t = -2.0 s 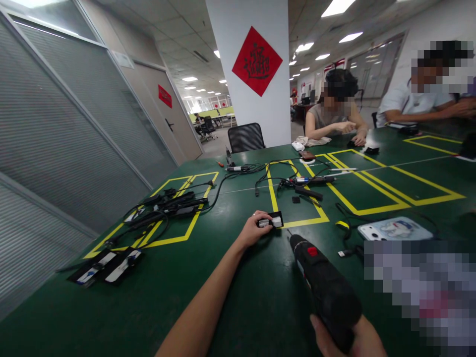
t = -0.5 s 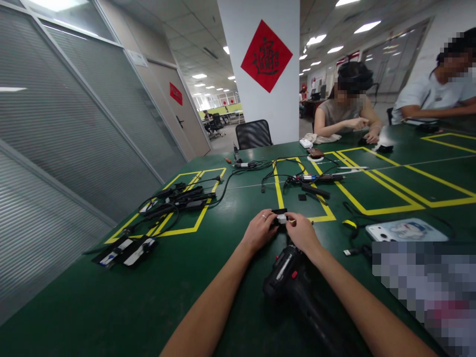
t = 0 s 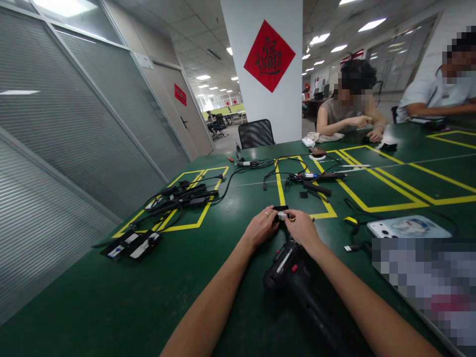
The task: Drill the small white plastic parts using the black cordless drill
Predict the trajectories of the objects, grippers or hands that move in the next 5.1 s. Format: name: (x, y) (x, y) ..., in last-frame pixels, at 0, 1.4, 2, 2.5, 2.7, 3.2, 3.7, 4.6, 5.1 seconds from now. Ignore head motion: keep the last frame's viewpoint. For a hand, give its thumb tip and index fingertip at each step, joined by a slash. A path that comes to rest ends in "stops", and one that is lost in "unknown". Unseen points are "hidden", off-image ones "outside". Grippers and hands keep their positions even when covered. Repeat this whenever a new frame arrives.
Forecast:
white plastic part: (281, 215) (277, 215) (276, 215) (276, 214) (277, 214) (276, 212) (278, 214) (278, 201) (277, 209)
black holding fixture: (280, 210) (276, 210) (277, 209) (277, 208) (277, 208) (279, 205) (279, 209) (272, 214) (148, 261)
small black clamp piece: hidden (248, 232) (239, 230) (185, 238) (191, 236) hidden hidden (294, 206) hidden
left hand: (278, 223)/(281, 215) (255, 235)/(254, 229) (248, 229)/(247, 231) (195, 238)/(195, 238) (196, 237)/(197, 236) (277, 210)/(279, 213) (277, 220)/(281, 204) (276, 223)/(273, 211) (160, 261)/(149, 260)
right hand: (285, 216)/(284, 212) (287, 216)/(285, 212) (287, 215)/(284, 211) (288, 215)/(285, 210) (286, 217)/(284, 210) (277, 208)/(272, 208) (293, 205)/(292, 202) (285, 204)/(283, 200) (284, 210)/(281, 207)

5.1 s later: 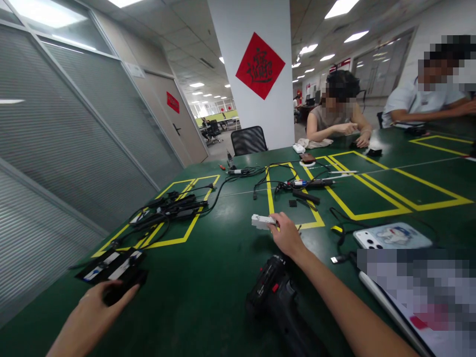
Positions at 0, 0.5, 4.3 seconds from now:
white plastic part: (263, 222) (256, 229) (116, 309)
black holding fixture: (125, 286) (109, 331) (109, 331)
left hand: (139, 285)/(128, 284) (182, 269)/(167, 245) (220, 274)/(212, 248)
right hand: (271, 224)/(268, 220) (264, 229)/(260, 224) (239, 250)/(234, 244)

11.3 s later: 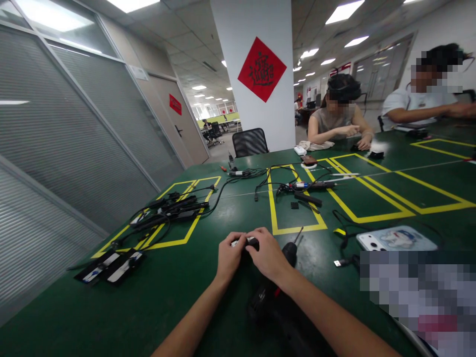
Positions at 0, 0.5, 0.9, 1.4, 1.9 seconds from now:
white plastic part: (242, 242) (255, 230) (259, 229) (267, 236) (266, 235)
black holding fixture: (239, 245) (257, 238) (262, 237) (265, 234) (265, 230)
small black clamp piece: (253, 242) (266, 231) (272, 227) hidden hidden
left hand: (246, 236)/(248, 238) (260, 224)/(263, 228) (264, 224)/(267, 228) (270, 233)/(272, 230) (266, 239)/(267, 226)
right hand: (250, 245)/(247, 236) (263, 232)/(262, 229) (265, 231)/(266, 228) (271, 242)/(264, 226) (269, 242)/(268, 225)

